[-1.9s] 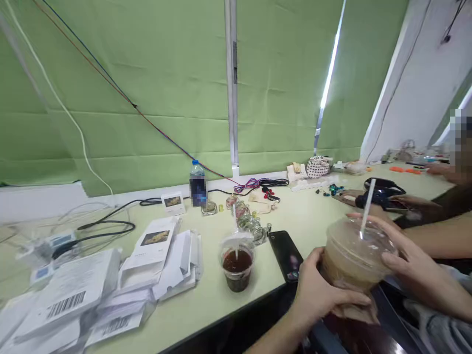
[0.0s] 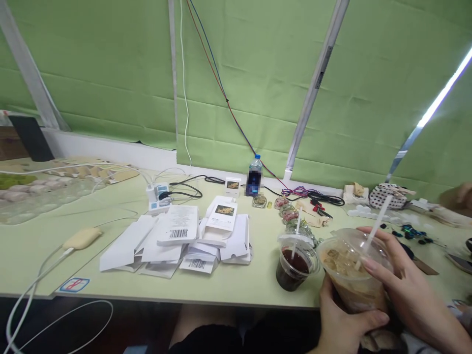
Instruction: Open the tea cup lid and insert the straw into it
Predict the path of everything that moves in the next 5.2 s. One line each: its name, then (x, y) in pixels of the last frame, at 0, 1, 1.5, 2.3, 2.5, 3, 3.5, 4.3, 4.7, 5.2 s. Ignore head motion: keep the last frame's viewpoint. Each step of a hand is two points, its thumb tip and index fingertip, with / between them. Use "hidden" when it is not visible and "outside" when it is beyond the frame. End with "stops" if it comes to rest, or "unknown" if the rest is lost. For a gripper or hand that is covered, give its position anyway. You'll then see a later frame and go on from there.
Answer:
plastic cup of milky iced drink: (355, 275) (349, 270) (347, 270) (349, 270) (348, 271) (348, 270) (347, 269) (347, 269) (351, 265) (392, 285)
left hand: (390, 323)/(341, 265) (388, 313)/(343, 263) (386, 308)/(340, 259) (387, 308)/(344, 261) (388, 309)/(346, 264) (389, 310)/(347, 264) (388, 309)/(345, 263) (388, 310)/(346, 264) (383, 305)/(335, 261) (419, 337)/(352, 267)
right hand: (363, 258)/(360, 231) (347, 251)/(346, 224) (342, 248)/(342, 222) (343, 248)/(342, 222) (343, 250)/(341, 223) (343, 250)/(342, 224) (342, 250)/(340, 224) (342, 248)/(344, 225) (366, 243)/(362, 224) (437, 267)/(414, 243)

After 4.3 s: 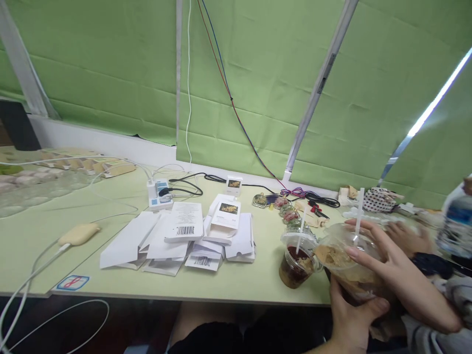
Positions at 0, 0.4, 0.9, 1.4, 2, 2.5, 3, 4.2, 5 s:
plastic cup of milky iced drink: (351, 266) (354, 263) (391, 281) (359, 271) (347, 264) (345, 264) (344, 265) (352, 259) (403, 241)
left hand: (390, 304)/(347, 262) (385, 299)/(337, 259) (417, 329)/(353, 265) (393, 313)/(344, 268) (384, 300)/(344, 262) (381, 297)/(343, 262) (380, 296)/(343, 262) (380, 292)/(334, 254) (417, 271)/(387, 241)
right hand: (348, 246)/(348, 225) (369, 242)/(364, 224) (433, 264)/(411, 243) unknown

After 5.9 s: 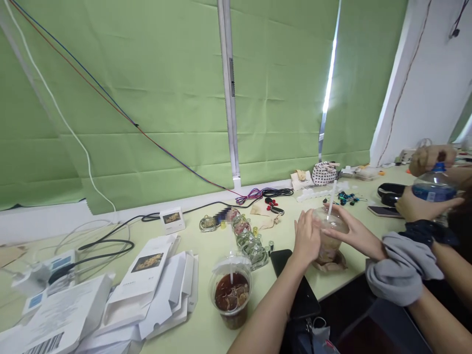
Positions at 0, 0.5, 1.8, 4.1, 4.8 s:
plastic cup of milky iced drink: (328, 239) (328, 240) (330, 237) hidden (282, 191)
water bottle with blue cap: (433, 191) (433, 191) (433, 191) (433, 191) (209, 180)
left hand: (315, 214)/(317, 208) (313, 220)/(315, 211) (345, 234)/(312, 203) unknown
right hand: (323, 226)/(324, 205) (320, 229)/(323, 208) (339, 233)/(344, 210) unknown

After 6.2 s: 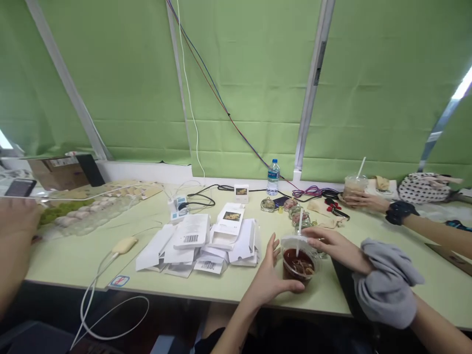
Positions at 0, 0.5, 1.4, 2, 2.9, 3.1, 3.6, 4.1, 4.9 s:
clear plastic tea cup lid: (297, 243) (299, 239) (302, 252) (302, 253) (304, 256) (306, 254) stops
white tea straw: (300, 228) (302, 229) (315, 243) (315, 250) stops
left hand: (304, 286)/(272, 232) (300, 270)/(279, 227) (283, 248)/(286, 241) (295, 265)/(288, 243) (307, 268)/(294, 243) (312, 270)/(297, 240) (314, 271)/(299, 231) (314, 272)/(302, 236) (319, 279)/(307, 235)
right hand: (306, 236)/(300, 231) (312, 243)/(306, 237) (317, 264)/(310, 234) (315, 268)/(305, 239) (324, 258)/(312, 239) (321, 261)/(311, 238) (310, 264)/(305, 236) (310, 267)/(304, 239) (313, 267)/(307, 237)

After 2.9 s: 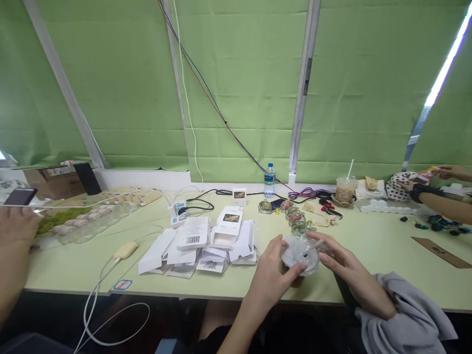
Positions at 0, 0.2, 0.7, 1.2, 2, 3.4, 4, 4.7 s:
left hand: (303, 263)/(291, 242) (308, 265)/(293, 239) (310, 266)/(295, 230) (310, 267)/(298, 235) (314, 272)/(302, 233) (301, 276)/(284, 230) (279, 241)/(286, 233) (285, 242)/(286, 226)
right hand: (317, 252)/(307, 237) (315, 256)/(306, 236) (306, 259)/(301, 233) (306, 262)/(299, 238) (309, 262)/(302, 235) (299, 264)/(289, 240) (298, 261)/(288, 236) (302, 259)/(301, 234)

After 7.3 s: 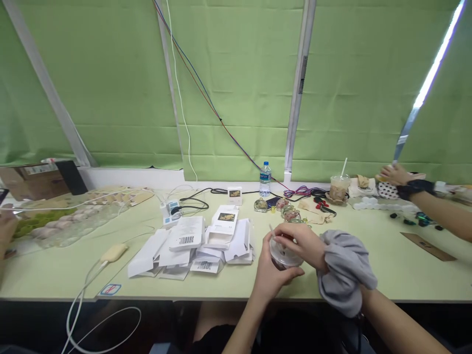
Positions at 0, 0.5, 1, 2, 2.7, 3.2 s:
plastic cup of dark tea: (282, 264) (283, 264) (278, 246) (277, 253) (269, 249) (270, 259)
clear plastic tea cup lid: (285, 252) (285, 241) (282, 222) (280, 233) (272, 228) (274, 234)
white tea straw: (274, 234) (278, 218) (275, 195) (274, 213) (270, 208) (267, 212)
left hand: (303, 271)/(276, 232) (294, 259)/(282, 230) (289, 242)/(280, 208) (287, 250)/(281, 219) (281, 247)/(272, 213) (281, 258)/(274, 219)
right hand: (276, 238)/(277, 244) (276, 211)/(280, 219) (266, 188)/(272, 197) (267, 205)/(275, 210) (266, 194)/(272, 204) (262, 200)/(267, 210)

